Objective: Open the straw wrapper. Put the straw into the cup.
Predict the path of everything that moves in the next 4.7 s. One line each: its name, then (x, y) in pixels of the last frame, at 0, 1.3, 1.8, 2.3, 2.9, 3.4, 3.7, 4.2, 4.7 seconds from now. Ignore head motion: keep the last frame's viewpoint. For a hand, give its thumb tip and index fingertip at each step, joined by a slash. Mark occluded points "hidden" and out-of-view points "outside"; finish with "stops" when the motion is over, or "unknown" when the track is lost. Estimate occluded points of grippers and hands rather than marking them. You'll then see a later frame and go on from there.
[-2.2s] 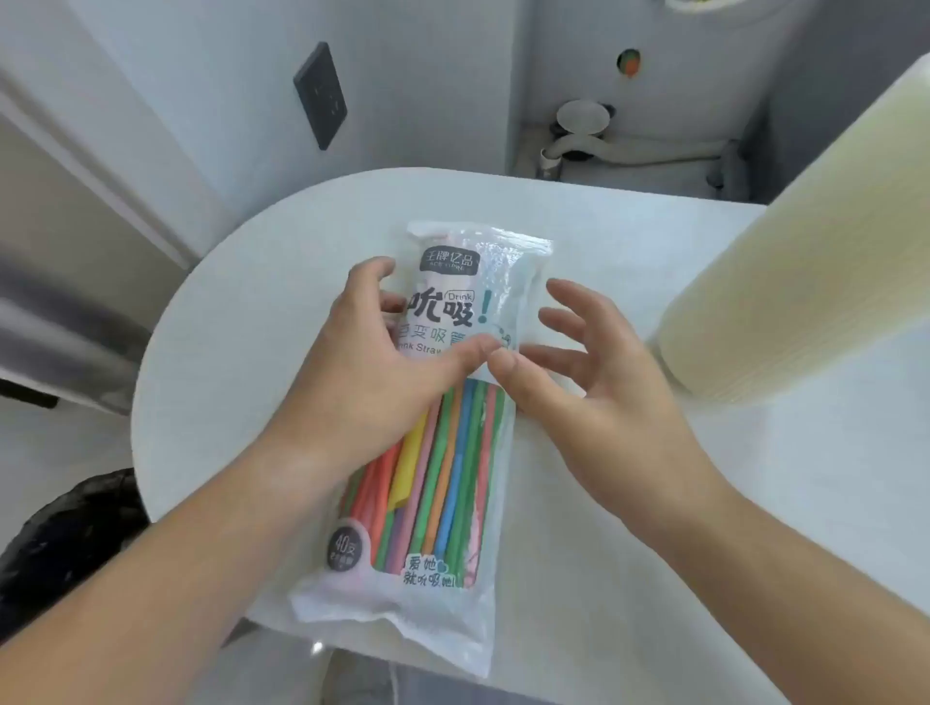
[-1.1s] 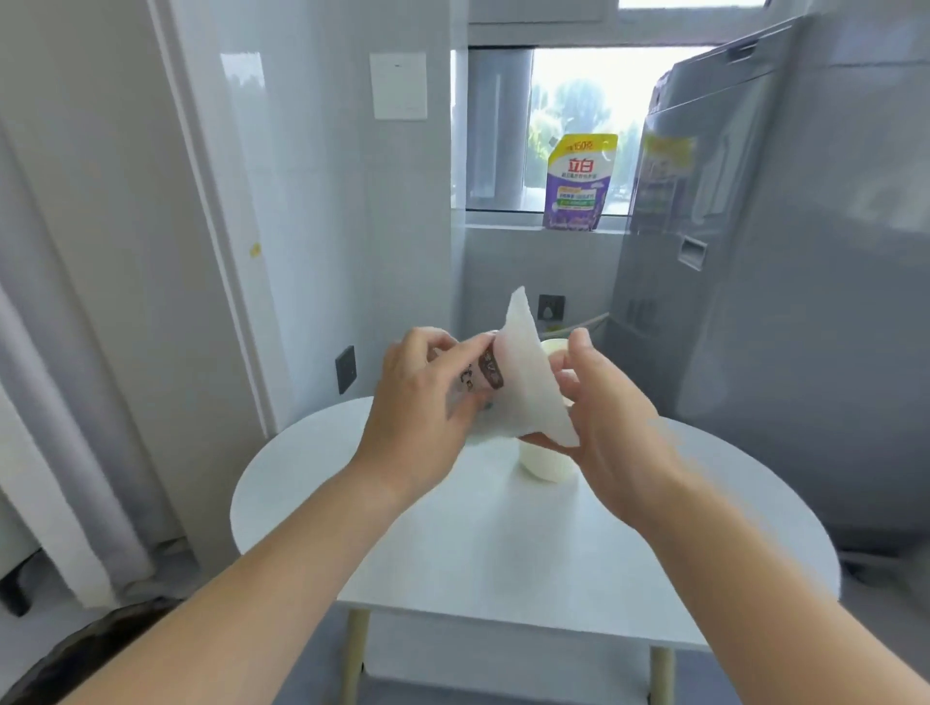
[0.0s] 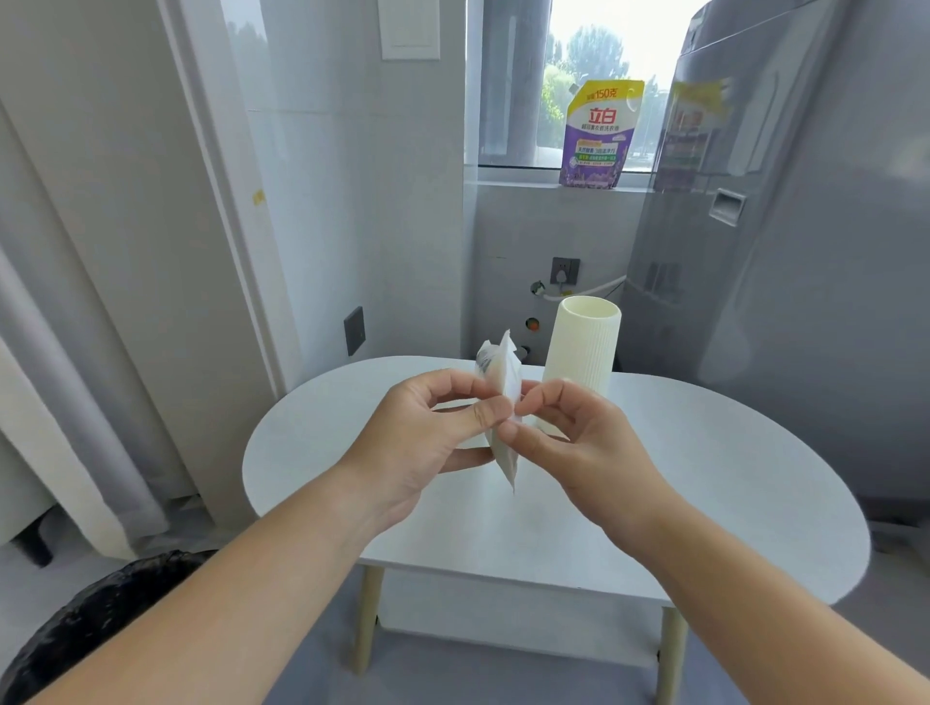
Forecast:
plastic packet of colorful straws: (501, 392) (506, 402) (499, 382) (434, 347) (442, 310) (403, 376) (396, 373) (390, 377) (378, 376)
bunch of orange, pink and green straws: hidden hidden hidden hidden hidden (563, 394) (571, 387) (571, 377) (579, 357)
left hand: (506, 404)/(504, 402) (502, 400)/(503, 412) (476, 377)/(505, 440) (507, 331)/(513, 336) (547, 361)/(534, 337) (485, 362)/(486, 357) (478, 360)/(477, 350) (475, 357)/(477, 354) (460, 348)/(458, 344)
right hand: (503, 430)/(519, 423) (523, 396)/(530, 405) (575, 367)/(568, 373) (605, 403)/(562, 399) (604, 401)/(571, 394) (568, 379)/(562, 381) (591, 381)/(587, 390) (593, 370)/(594, 374) (633, 342)/(632, 347)

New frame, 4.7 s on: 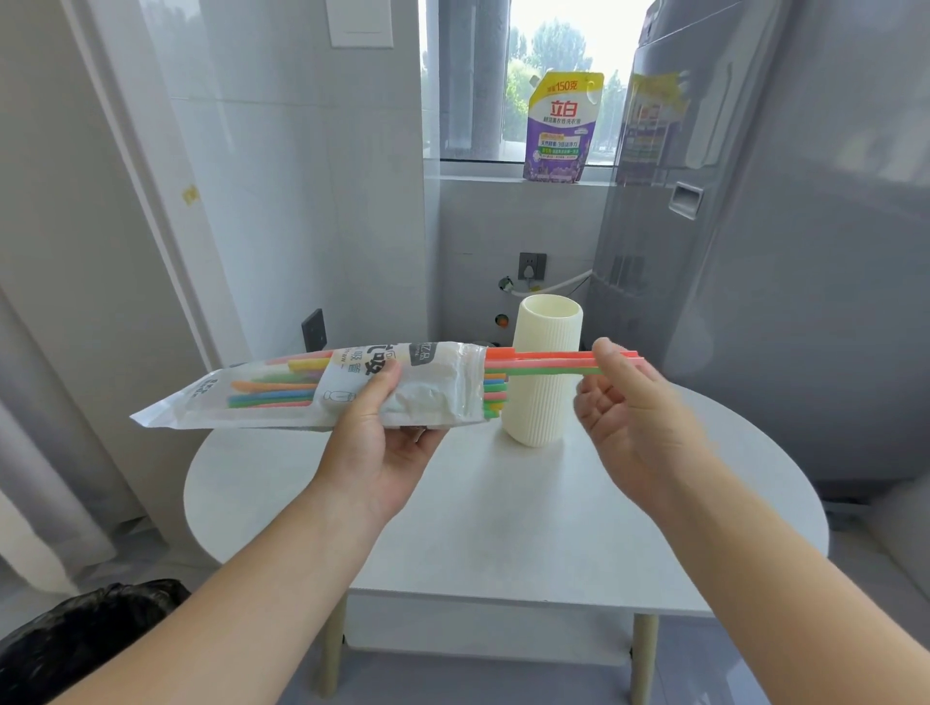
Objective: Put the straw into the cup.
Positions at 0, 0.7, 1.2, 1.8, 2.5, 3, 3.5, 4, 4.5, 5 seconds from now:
plastic packet of colorful straws: (323, 390) (325, 395) (321, 393) (313, 393) (292, 402) (314, 401) (330, 401) (382, 397) (388, 398) (367, 394)
bunch of orange, pink and green straws: (538, 362) (557, 353) (564, 348) (572, 338) (605, 304) (713, 279) (761, 264) (723, 221) (587, 235) (574, 292)
left hand: (411, 357)/(411, 352) (407, 359)/(410, 353) (399, 356)/(403, 352) (393, 358)/(393, 352) (368, 359)/(372, 357) (390, 361)/(388, 358) (406, 359)/(402, 358) (465, 383)/(458, 375) (467, 384)/(459, 375) (447, 376)/(441, 370)
right hand: (592, 345)/(591, 350) (575, 329)/(564, 337) (578, 326)/(562, 335) (615, 314)/(596, 329) (632, 271)/(620, 289) (731, 252)/(726, 268) (774, 237)/(767, 255) (708, 195)/(703, 220) (558, 233)/(573, 248) (626, 259)/(635, 271)

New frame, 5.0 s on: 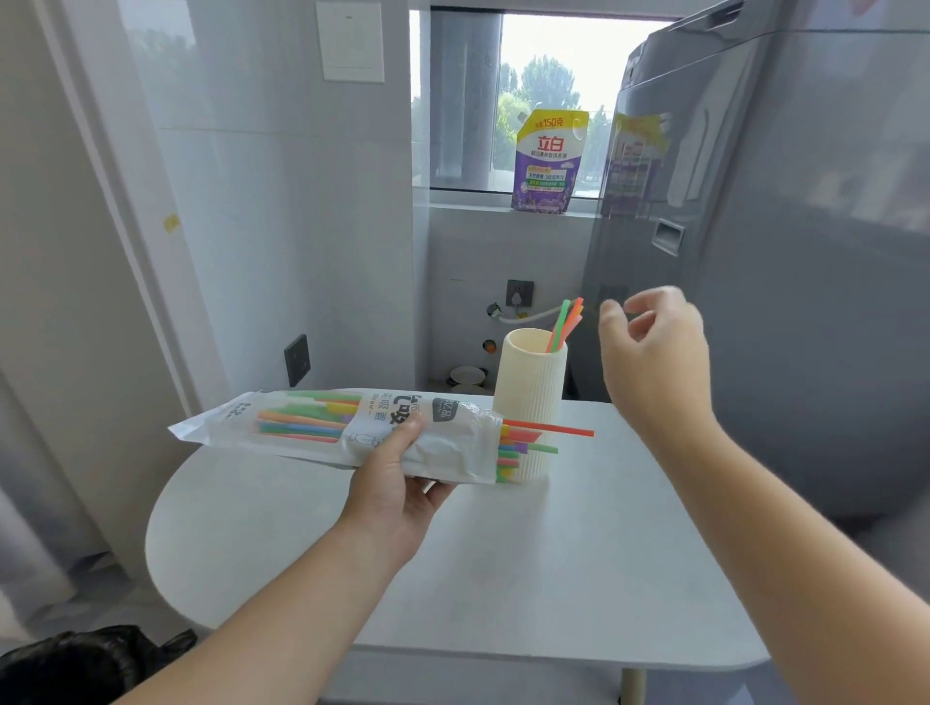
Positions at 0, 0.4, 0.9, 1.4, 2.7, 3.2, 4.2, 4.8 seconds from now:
plastic packet of colorful straws: (346, 432) (350, 426) (361, 427) (350, 425) (311, 438) (324, 433) (342, 433) (342, 420)
bunch of red, pink and green straws: hidden (524, 440) (529, 447) (526, 442) (598, 370) (663, 265) (545, 331) (542, 337)
left hand: (429, 414)/(424, 406) (435, 414)/(432, 402) (443, 418)/(442, 406) (434, 413)/(430, 401) (393, 403)/(393, 399) (404, 407)/(402, 398) (423, 416)/(419, 406) (426, 407)/(428, 395)
right hand: (609, 299)/(619, 311) (524, 438)/(519, 435) (533, 440)/(520, 434) (540, 444)/(538, 437) (613, 342)/(600, 361) (663, 228)/(654, 248) (531, 281)/(555, 293) (519, 423)/(506, 439)

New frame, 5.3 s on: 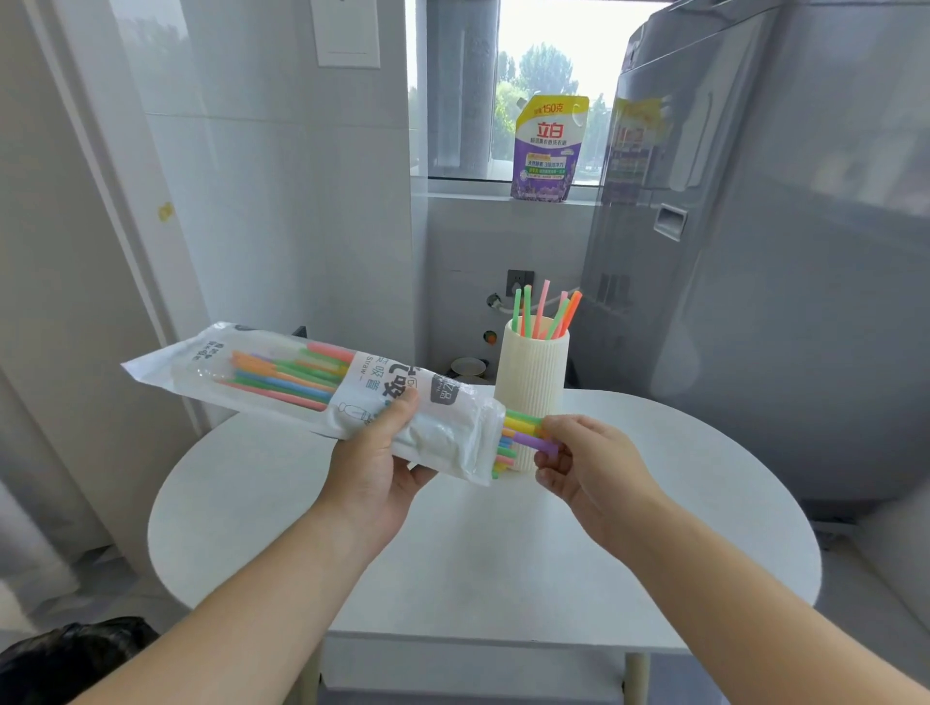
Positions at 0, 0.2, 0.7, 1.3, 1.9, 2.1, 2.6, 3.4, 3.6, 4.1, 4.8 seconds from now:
plastic packet of colorful straws: (330, 392) (336, 401) (330, 410) (337, 420) (326, 422) (322, 422) (302, 425) (319, 423) (320, 422) (326, 421) (336, 421)
bunch of green, yellow and purple straws: (527, 432) (519, 430) (520, 419) (530, 409) (542, 387) (547, 378) (617, 337) (671, 279) (677, 265) (614, 257) (552, 315)
left hand: (419, 392)/(415, 374) (426, 398)/(418, 381) (418, 397)/(416, 383) (423, 398)/(422, 387) (403, 388)/(405, 382) (398, 386)/(401, 383) (376, 385)/(379, 385) (398, 393)/(399, 388) (400, 395)/(400, 388) (406, 396)/(406, 391) (413, 400)/(412, 393)
right hand: (541, 427)/(530, 429) (525, 417)/(515, 425) (524, 410)/(522, 416) (536, 387)/(524, 400) (570, 356)/(566, 384) (578, 344)/(572, 360) (670, 292)/(668, 311) (717, 229)/(718, 249) (717, 205)/(715, 228) (631, 204)/(637, 221) (529, 258)/(571, 249)

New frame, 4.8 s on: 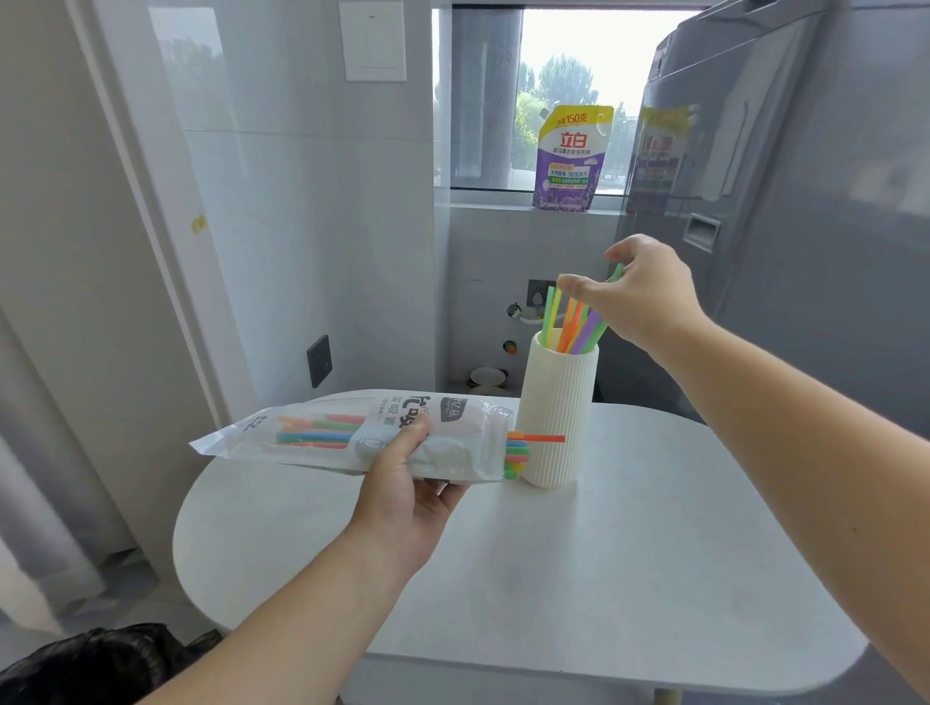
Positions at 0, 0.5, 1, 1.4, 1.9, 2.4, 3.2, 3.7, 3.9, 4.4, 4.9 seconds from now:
plastic packet of colorful straws: (360, 435) (361, 434) (380, 372) (362, 420) (353, 429) (369, 431) (340, 431) (340, 432) (347, 433) (352, 432) (361, 434)
bunch of coral, orange and green straws: hidden hidden (569, 475) (543, 444) (554, 431) (564, 442) (631, 374) (719, 286) (703, 257) (625, 282) (578, 324)
left hand: (439, 415)/(437, 407) (439, 412)/(439, 405) (481, 410)/(463, 377) (450, 414)/(444, 400) (440, 410)/(438, 400) (456, 416)/(450, 405) (421, 406)/(416, 398) (422, 409)/(416, 399) (431, 412)/(428, 401) (436, 416)/(427, 403) (441, 418)/(434, 406)
right hand: (558, 271)/(601, 261) (616, 316)/(617, 354) (577, 443)/(547, 474) (562, 442)/(550, 457) (596, 408)/(590, 430) (559, 418)/(543, 425) (656, 336)/(650, 358) (744, 236)/(743, 264) (713, 208)/(716, 239) (625, 239)/(642, 263) (560, 286)/(594, 293)

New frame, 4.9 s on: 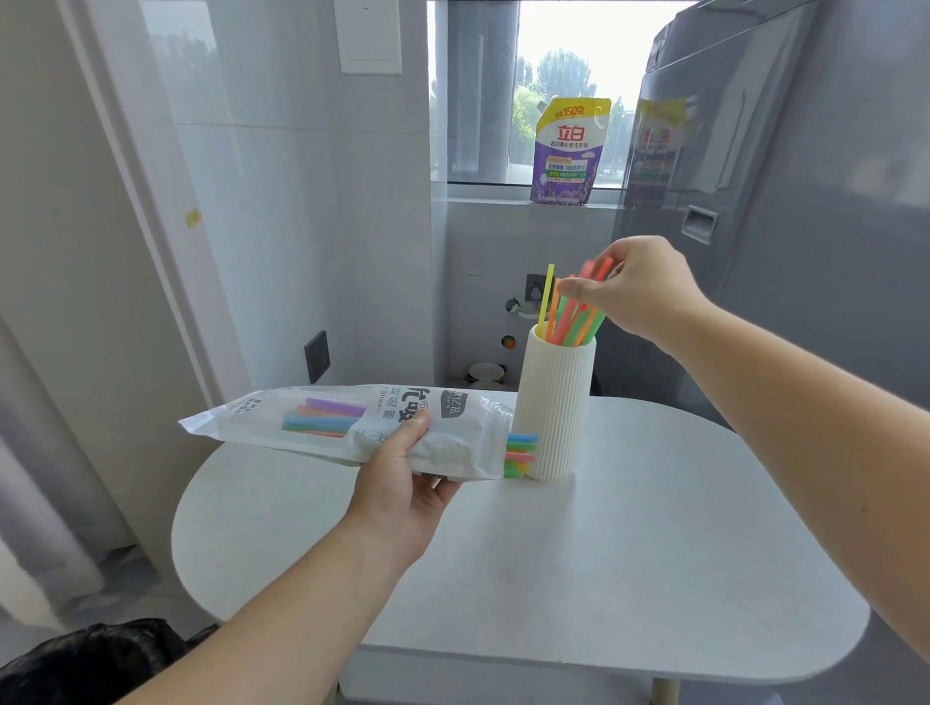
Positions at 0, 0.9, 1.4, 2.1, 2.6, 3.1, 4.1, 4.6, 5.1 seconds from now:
plastic packet of colorful straws: (357, 427) (360, 425) (356, 406) (345, 417) (337, 420) (347, 424) (353, 428) (344, 428) (328, 428)
bunch of blue, orange and green straws: hidden hidden (538, 450) (540, 443) (549, 425) (559, 423) (575, 426) (601, 413) (687, 361)
left hand: (438, 412)/(431, 399) (442, 411)/(436, 402) (445, 399)/(441, 382) (433, 410)/(423, 394) (425, 407)/(415, 393) (433, 410)/(425, 395) (440, 411)/(433, 399) (431, 410)/(427, 399) (413, 408)/(411, 397)
right hand: (557, 278)/(591, 285) (575, 291)/(593, 261) (540, 440)/(535, 449) (581, 432)/(574, 441) (612, 421)/(605, 423) (601, 417)/(592, 418) (598, 405)/(579, 410) (617, 385)/(603, 394) (713, 323)/(699, 338)

